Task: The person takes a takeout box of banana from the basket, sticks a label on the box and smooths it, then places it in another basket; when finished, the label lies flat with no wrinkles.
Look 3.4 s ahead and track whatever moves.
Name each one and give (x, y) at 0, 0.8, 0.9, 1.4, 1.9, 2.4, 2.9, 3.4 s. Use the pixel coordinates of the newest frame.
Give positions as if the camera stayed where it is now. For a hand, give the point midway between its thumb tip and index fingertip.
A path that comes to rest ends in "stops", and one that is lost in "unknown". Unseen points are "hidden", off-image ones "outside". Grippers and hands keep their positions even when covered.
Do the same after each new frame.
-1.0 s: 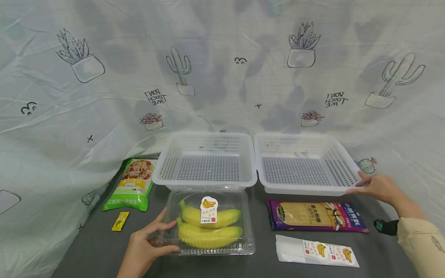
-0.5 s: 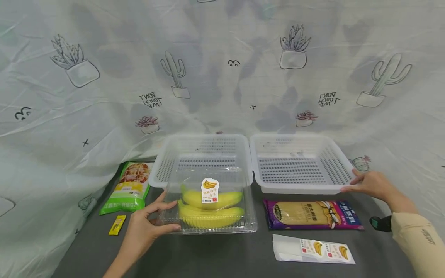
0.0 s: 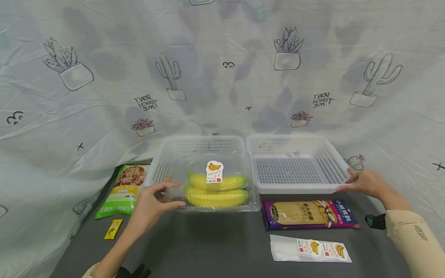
clear plastic box of bananas: (215, 184) (240, 165) (243, 164) (261, 162) (278, 159) (288, 159) (290, 166) (292, 166)
left hand: (180, 195) (209, 172) (213, 171) (234, 165) (254, 160) (269, 157) (280, 166) (279, 172)

